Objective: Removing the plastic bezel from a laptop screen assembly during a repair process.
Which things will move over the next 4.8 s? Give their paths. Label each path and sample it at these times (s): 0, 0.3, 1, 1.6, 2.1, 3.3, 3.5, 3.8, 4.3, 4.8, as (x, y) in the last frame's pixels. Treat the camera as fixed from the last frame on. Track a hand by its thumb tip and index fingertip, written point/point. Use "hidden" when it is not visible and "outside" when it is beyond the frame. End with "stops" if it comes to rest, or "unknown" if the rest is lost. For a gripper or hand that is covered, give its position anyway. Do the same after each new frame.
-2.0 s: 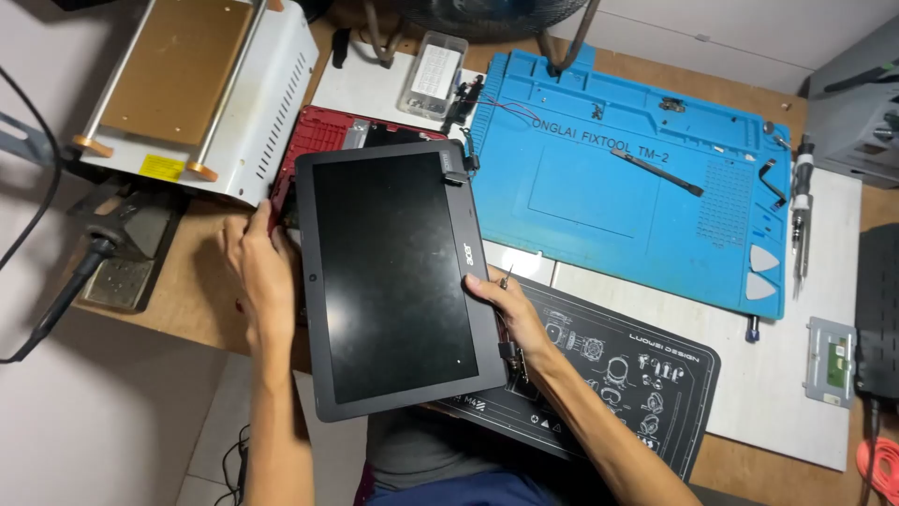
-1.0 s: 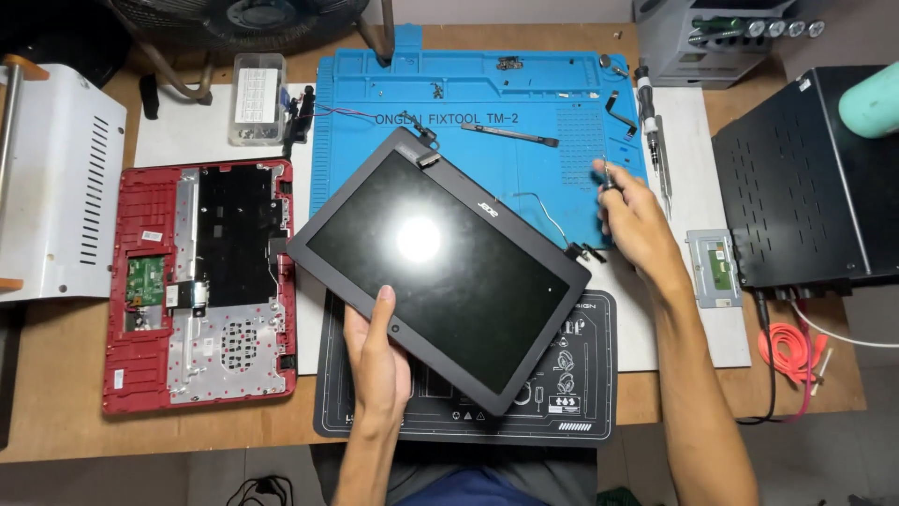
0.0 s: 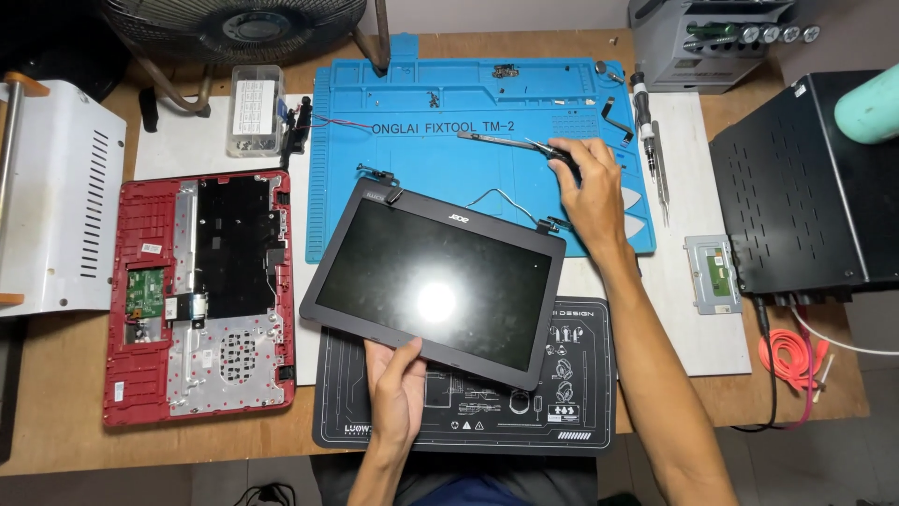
Acer laptop screen assembly: (434, 282) (433, 283) (437, 278) (455, 276) (462, 277) (464, 277) (464, 277) (467, 272) (472, 248) (472, 250)
black precision screwdriver: (559, 155) (571, 151) (676, 171) (651, 190) (654, 192) (657, 190) (659, 187) (659, 187) (660, 185) (656, 179)
left hand: (420, 341)/(383, 293) (428, 351)/(376, 296) (430, 347)/(334, 335) (436, 349)/(448, 315) (447, 345)/(469, 329) (449, 346)/(472, 329) (450, 344)/(473, 329) (445, 331)/(467, 320) (418, 275)/(473, 251) (455, 270)/(473, 251)
right hand: (551, 162)/(551, 140) (563, 156)/(563, 134) (672, 177)/(675, 153) (638, 199)/(636, 183) (662, 198)/(654, 179) (636, 197)/(653, 174) (637, 197)/(654, 174) (647, 197)/(660, 173) (671, 192)/(670, 172) (642, 203)/(645, 202)

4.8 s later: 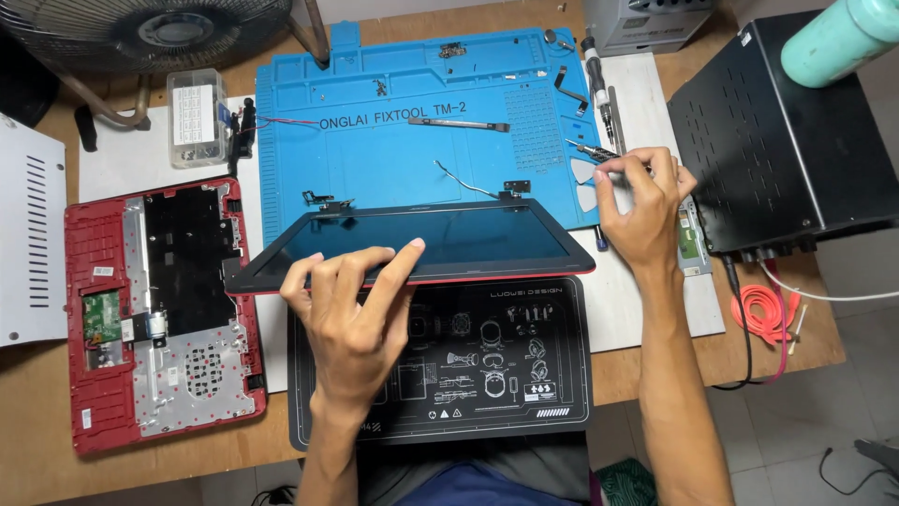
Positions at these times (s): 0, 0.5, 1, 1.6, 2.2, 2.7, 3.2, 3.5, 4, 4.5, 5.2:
Acer laptop screen assembly: (416, 243) (409, 223) (402, 194) (407, 200) (408, 201) (411, 200) (407, 199) (405, 198) (404, 198) (406, 210) (413, 215)
white triangular pry pick: (582, 170) (584, 168) (591, 168) (584, 180) (578, 182) (586, 181) (585, 179) (584, 180) (594, 181) (596, 148) (536, 159)
left hand: (402, 266)/(416, 244) (402, 246)/(422, 206) (556, 195)/(516, 196) (551, 211)/(525, 193) (544, 200)/(525, 196) (521, 195)/(526, 196) (544, 207)/(528, 196) (542, 202)/(528, 197) (522, 195)/(529, 197) (412, 220)/(457, 199) (413, 255)/(444, 215)
right hand: (600, 175)/(603, 174) (587, 172)/(587, 165) (595, 170)/(590, 165) (622, 187)/(623, 183) (620, 184)/(628, 181) (616, 183)/(618, 179) (625, 180)/(621, 183) (621, 179)/(616, 182) (610, 177)/(598, 185) (605, 151)/(596, 134) (563, 165)/(550, 152)

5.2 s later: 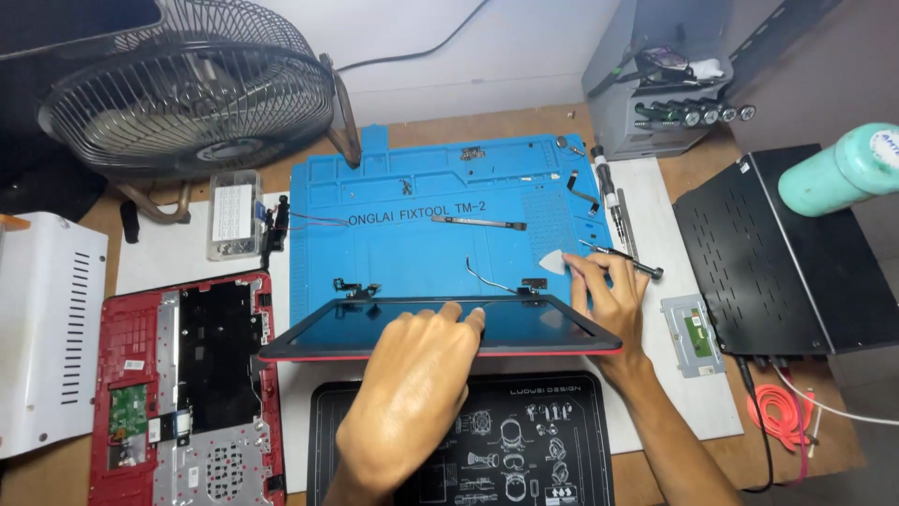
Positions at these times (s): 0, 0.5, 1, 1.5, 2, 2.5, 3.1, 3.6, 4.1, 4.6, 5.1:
Acer laptop screen assembly: (441, 326) (439, 299) (424, 314) (422, 314) (419, 315) (419, 316) (418, 313) (420, 314) (418, 312) (421, 312) (424, 303)
left hand: (441, 366)/(471, 327) (442, 340)/(477, 289) (453, 344)/(464, 318) (450, 376)/(458, 337) (453, 387)/(472, 341) (481, 388)/(482, 352) (490, 385)/(491, 357) (491, 383)/(492, 356) (497, 382)/(492, 361) (499, 383)/(490, 360) (502, 365)/(498, 346)
right hand: (580, 271)/(567, 260) (603, 271)/(589, 254) (535, 376)/(537, 331) (504, 376)/(506, 354) (498, 377)/(499, 356) (513, 353)/(512, 350) (500, 381)/(500, 367) (517, 383)/(509, 362) (516, 385)/(508, 358) (516, 384)/(508, 357) (524, 363)/(517, 342)

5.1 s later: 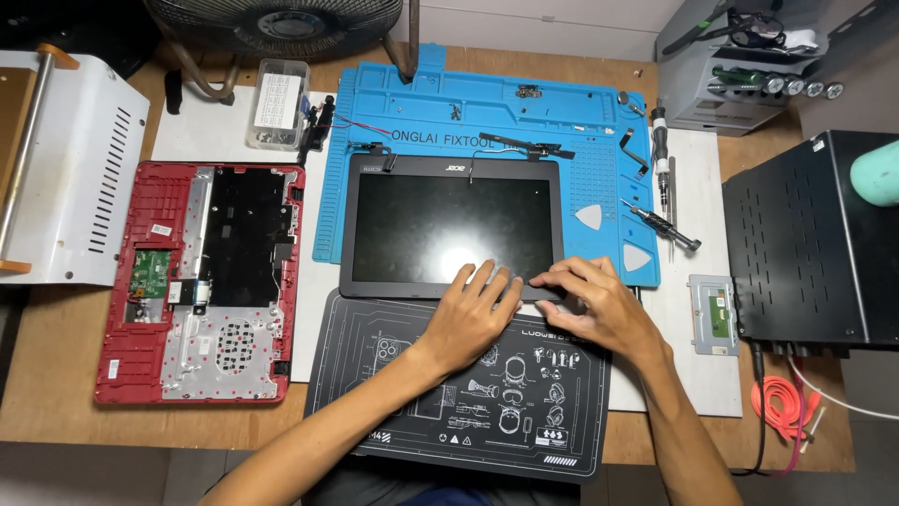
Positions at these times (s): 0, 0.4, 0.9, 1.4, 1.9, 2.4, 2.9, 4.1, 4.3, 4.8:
left hand: (520, 301)/(519, 283) (538, 277)/(533, 254) (536, 280)/(532, 255) (535, 280)/(532, 260) (523, 281)/(515, 261) (523, 280)/(515, 262) stops
right hand: (541, 305)/(538, 283) (552, 279)/(551, 263) (549, 277)/(548, 267) (539, 281)/(542, 263) (536, 279)/(541, 263) (530, 278)/(533, 264) stops

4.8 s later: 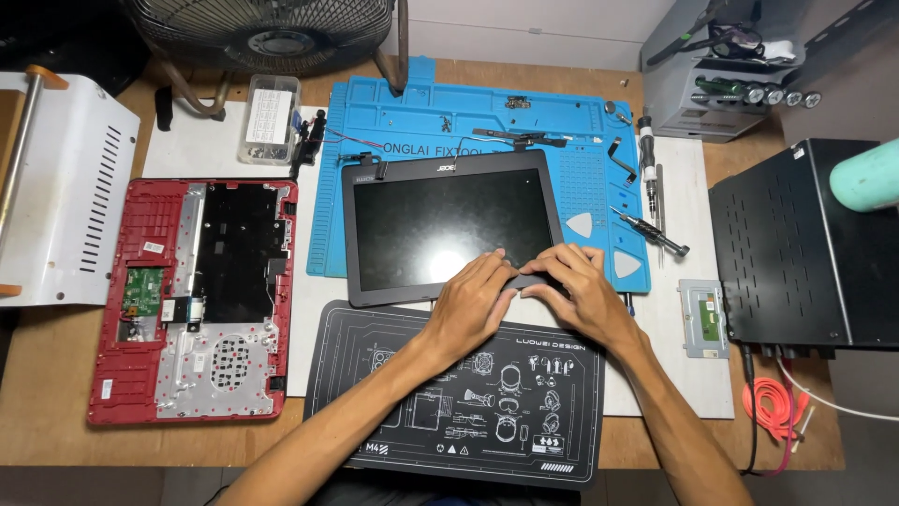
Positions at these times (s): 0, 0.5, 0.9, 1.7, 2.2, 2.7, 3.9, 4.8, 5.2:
left hand: (515, 291)/(515, 274) (512, 288)/(504, 258) (515, 288)/(506, 259) (475, 292)/(464, 255) (476, 294)/(465, 256) (474, 294)/(465, 256) (452, 296)/(433, 253) (459, 296)/(454, 278) (460, 295)/(453, 281)
right hand: (522, 288)/(524, 274) (523, 288)/(525, 272) (520, 288)/(522, 272) (516, 287)/(519, 271) (487, 291)/(493, 275) (485, 290)/(492, 276) (464, 292)/(466, 277) stops

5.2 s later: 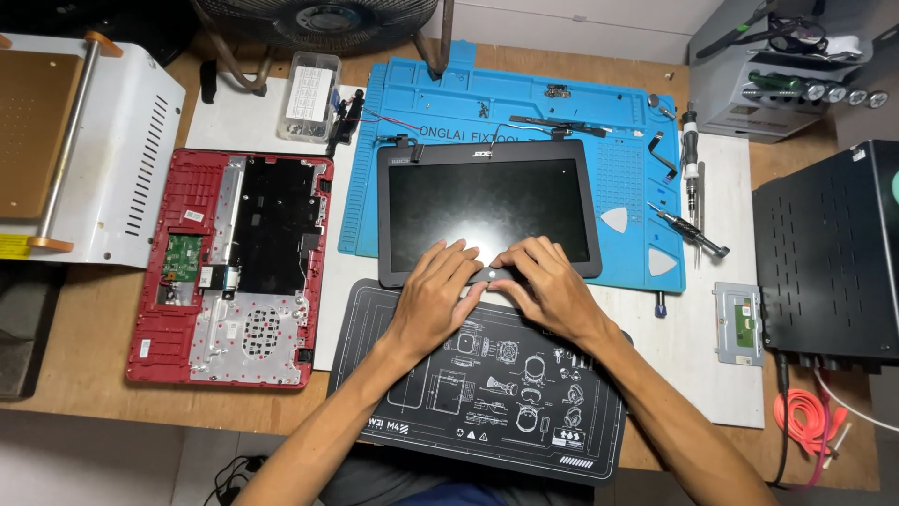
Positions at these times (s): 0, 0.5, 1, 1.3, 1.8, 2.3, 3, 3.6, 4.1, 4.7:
left hand: (487, 284)/(481, 269) (452, 286)/(448, 266) (444, 285)/(439, 266) (429, 285)/(420, 265) (430, 285)/(422, 263) (428, 285)/(422, 263) (428, 284)/(423, 264) (431, 283)/(418, 268) (435, 286)/(420, 271) (514, 229)/(515, 208)
right hand: (492, 281)/(498, 268) (494, 282)/(499, 267) (452, 285)/(453, 268) (444, 286)/(447, 270) (441, 286)/(446, 272) (441, 287)/(443, 271) (439, 284)/(441, 269) (452, 283)/(461, 262) (576, 205)/(593, 196) (581, 208)/(590, 197)

